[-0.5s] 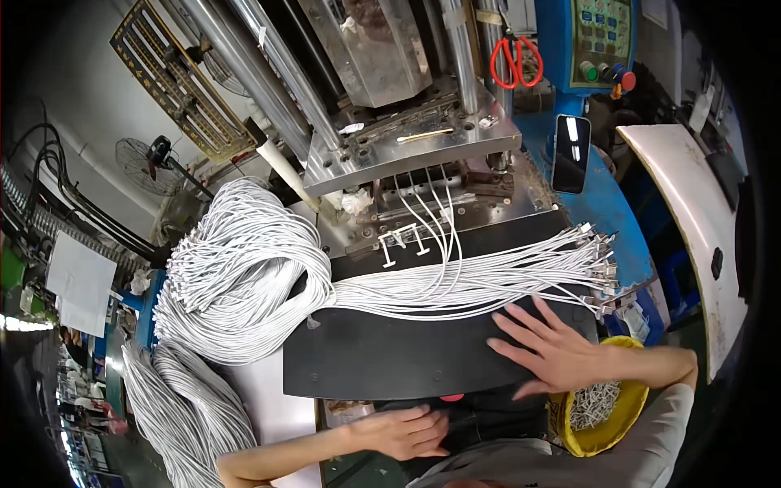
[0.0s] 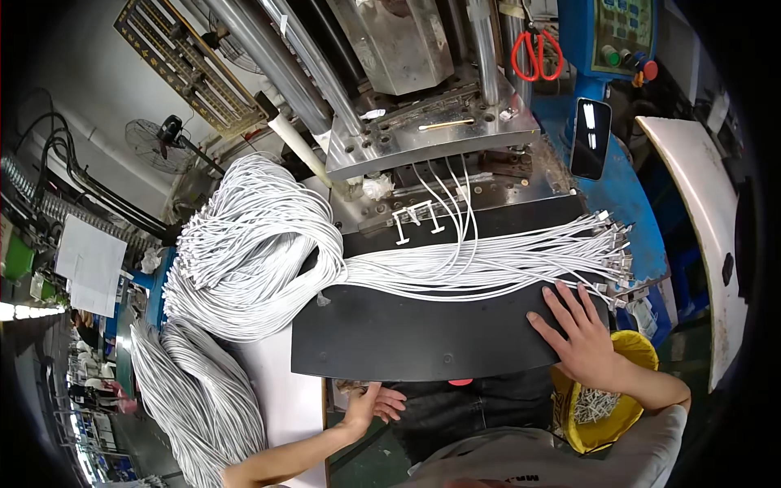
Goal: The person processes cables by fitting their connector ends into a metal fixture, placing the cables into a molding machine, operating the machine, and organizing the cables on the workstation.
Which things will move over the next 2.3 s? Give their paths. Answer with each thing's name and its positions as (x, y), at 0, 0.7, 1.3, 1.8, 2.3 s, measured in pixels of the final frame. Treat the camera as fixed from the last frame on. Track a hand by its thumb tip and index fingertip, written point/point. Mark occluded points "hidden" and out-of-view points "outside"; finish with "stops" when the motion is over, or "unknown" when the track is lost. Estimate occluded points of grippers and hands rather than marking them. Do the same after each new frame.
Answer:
bundle of white cables: (437, 268) (437, 268) (431, 241) (426, 247) (423, 243)
white plastic molding runners: (417, 221) (417, 221) (417, 221) (417, 221) (573, 300)
left hand: (373, 373)/(400, 399) (469, 441)/(473, 423) (355, 262)/(335, 249) (346, 258)/(345, 250) (336, 251)/(335, 246)

